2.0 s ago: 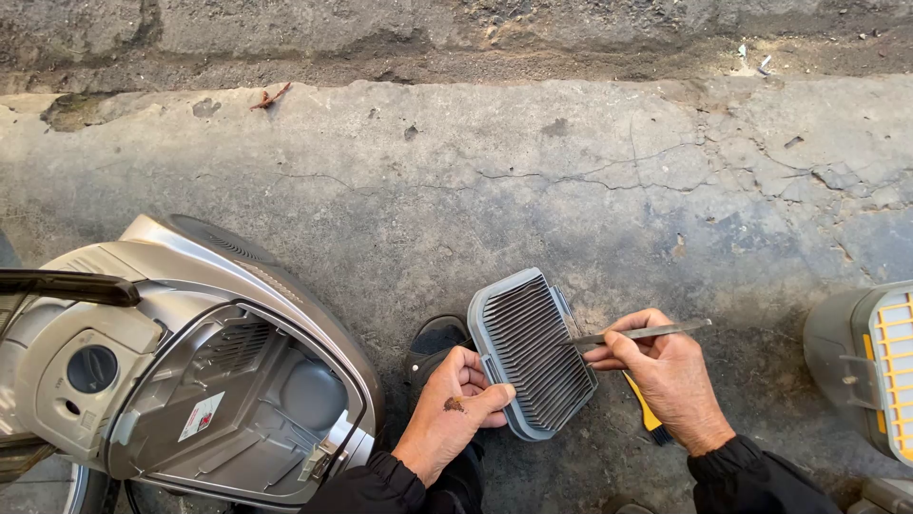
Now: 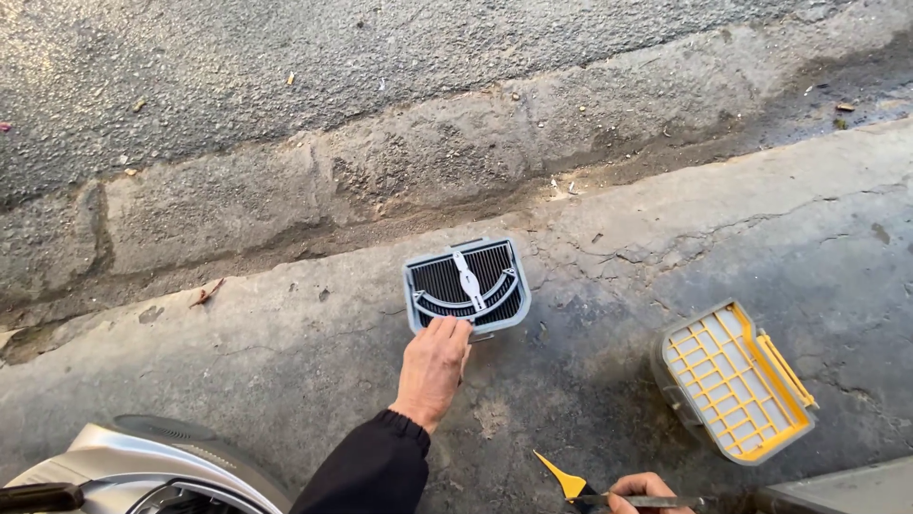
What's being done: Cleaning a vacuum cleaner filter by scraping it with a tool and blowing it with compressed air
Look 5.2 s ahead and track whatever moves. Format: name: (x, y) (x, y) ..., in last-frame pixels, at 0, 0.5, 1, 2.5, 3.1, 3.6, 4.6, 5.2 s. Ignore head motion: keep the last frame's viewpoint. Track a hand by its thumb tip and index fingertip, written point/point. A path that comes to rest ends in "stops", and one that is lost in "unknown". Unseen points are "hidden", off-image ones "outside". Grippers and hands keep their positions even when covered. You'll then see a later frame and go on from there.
grey pleated vacuum filter: (465, 288) (391, 293) (343, 344) (377, 438) (385, 456) stops
metal tweezers: (645, 501) (636, 503) outside (498, 463) (478, 460) (446, 460) (468, 426) (466, 452)
left hand: (460, 342)/(462, 340) (414, 337)/(400, 329) (316, 362)/(314, 356) (321, 481)/(338, 454) (337, 493)/(353, 472) stops
right hand: (609, 487)/(607, 490) (611, 496)/(606, 500) outside (475, 454)/(473, 456) (458, 452)/(458, 458) (425, 458)/(428, 462) (448, 426)/(452, 429) (448, 449)/(452, 449)

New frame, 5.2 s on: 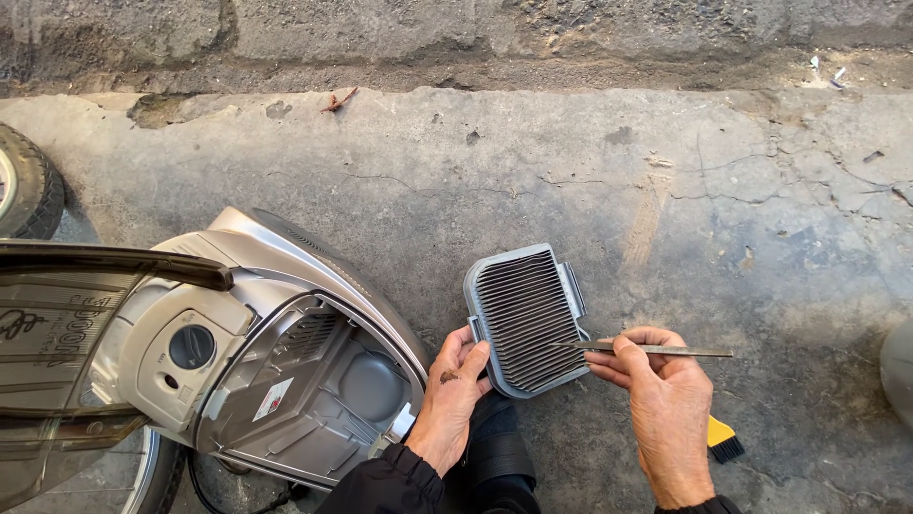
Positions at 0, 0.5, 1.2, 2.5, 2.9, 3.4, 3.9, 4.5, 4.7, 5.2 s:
metal tweezers: (645, 348) (598, 347) (598, 339) (592, 341) (627, 337) (600, 340) (634, 331) (602, 338) (620, 325) (650, 318)
right hand: (622, 338)/(624, 339) (581, 342)/(582, 344) (576, 334)/(578, 337) (568, 338)/(574, 342) (602, 331)/(604, 337) (574, 337)/(577, 341) (609, 328)/(615, 329) (576, 336)/(581, 338) (594, 323)/(599, 325) (627, 315)/(632, 320)

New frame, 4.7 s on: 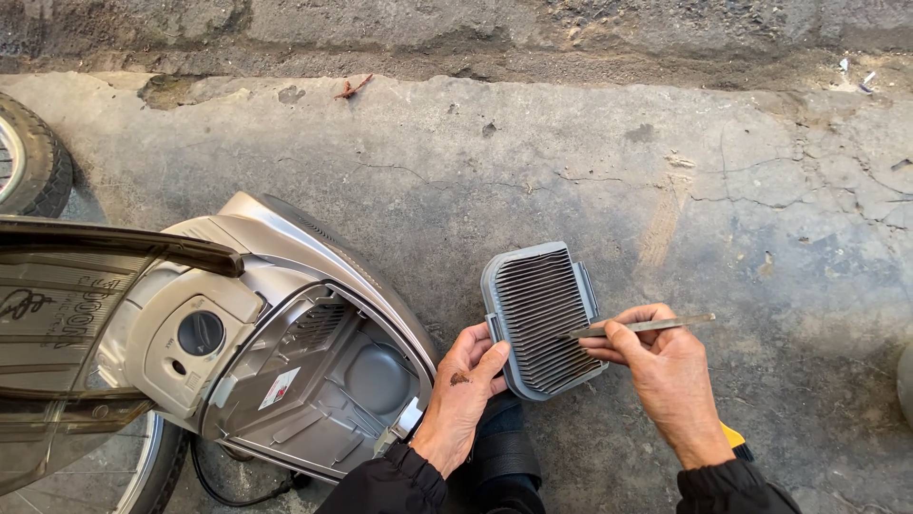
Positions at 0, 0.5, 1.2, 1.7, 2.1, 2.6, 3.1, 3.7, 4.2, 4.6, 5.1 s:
metal tweezers: (636, 327) (667, 321) (656, 318) (656, 322) (657, 323) (684, 331) (651, 351) (627, 350) stops
left hand: (503, 343)/(509, 325) (510, 346)/(510, 324) (522, 356)/(504, 321) (526, 357)/(510, 322) (532, 357)/(514, 321) (533, 357)/(511, 320) (523, 356)/(508, 317) stops
right hand: (609, 324)/(614, 327) (643, 318)/(649, 322) (631, 314)/(638, 317) (633, 318)/(639, 320) (637, 319)/(641, 323) (663, 329)/(668, 330) (633, 344)/(636, 345) (607, 344)/(611, 346) (596, 340)/(602, 344) (613, 338)/(618, 346) (610, 336)/(614, 342)

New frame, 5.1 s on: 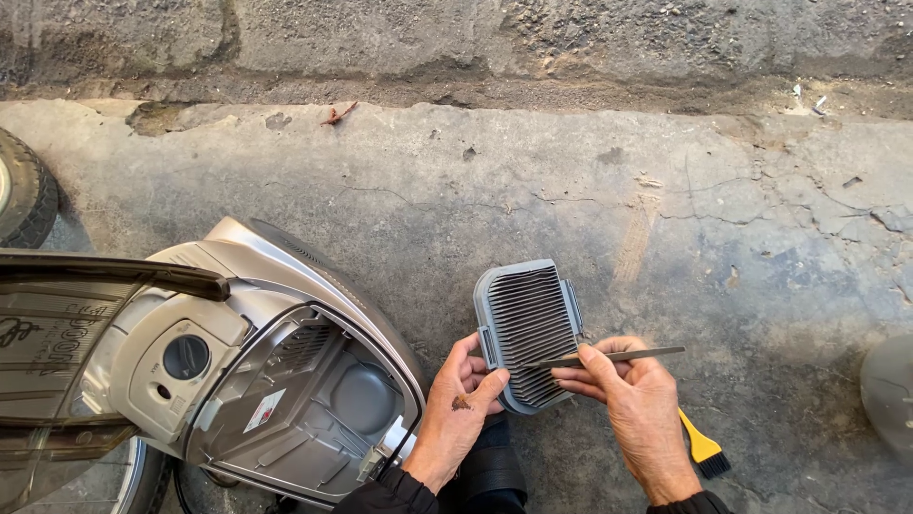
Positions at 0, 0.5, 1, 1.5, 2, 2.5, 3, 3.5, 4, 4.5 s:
metal tweezers: (602, 357) (607, 355) (601, 358) (611, 350) (609, 354) (626, 350) (666, 356) (651, 356) (643, 359) (610, 361)
right hand: (588, 350)/(593, 356) (589, 348)/(596, 352) (582, 353)/(588, 357) (589, 345)/(596, 351) (587, 348)/(593, 354) (607, 345)/(614, 348) (653, 347)/(665, 354) (640, 352)/(643, 354) (635, 358)/(636, 357) (602, 359)/(602, 362)

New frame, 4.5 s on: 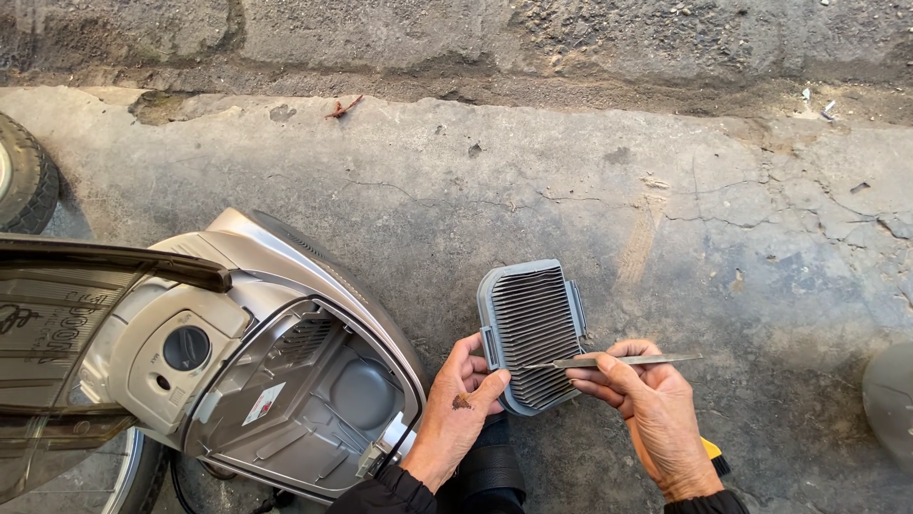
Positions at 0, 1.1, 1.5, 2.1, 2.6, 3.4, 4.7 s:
metal tweezers: (612, 361) (612, 354) (621, 353) (621, 352) (644, 346) (640, 352) (633, 370)
right hand: (604, 359)/(604, 362) (592, 351)/(600, 352) (599, 350)/(605, 353) (601, 346)/(609, 351) (624, 343)/(634, 347) (617, 346)/(627, 350) (613, 361)/(621, 369)

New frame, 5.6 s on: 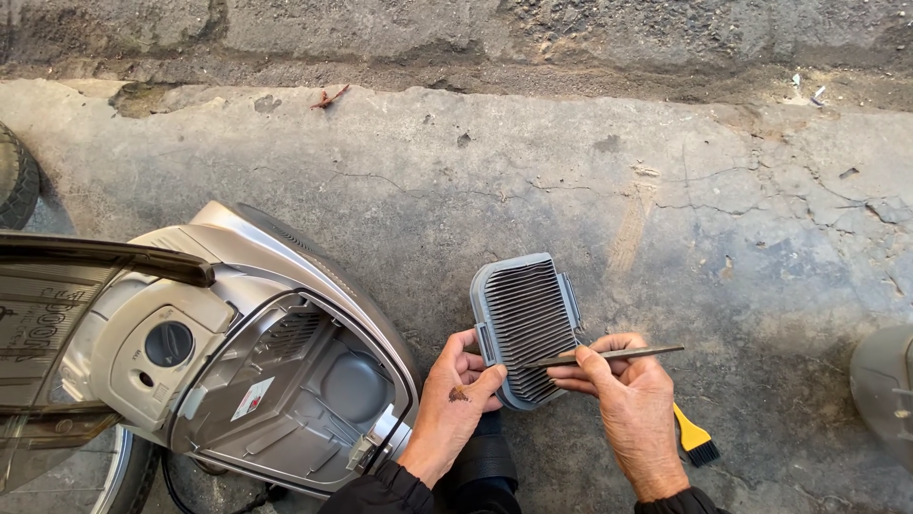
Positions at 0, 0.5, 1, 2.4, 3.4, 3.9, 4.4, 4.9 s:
metal tweezers: (602, 356) (613, 351) (612, 351) (613, 352) (640, 344) (640, 358) (669, 357) (613, 362)
right hand: (581, 347)/(590, 352) (593, 345)/(601, 350) (588, 345)/(597, 350) (592, 347)/(599, 352) (618, 339)/(628, 343) (622, 351)/(629, 354) (648, 347)/(658, 352) (594, 356)/(602, 361)

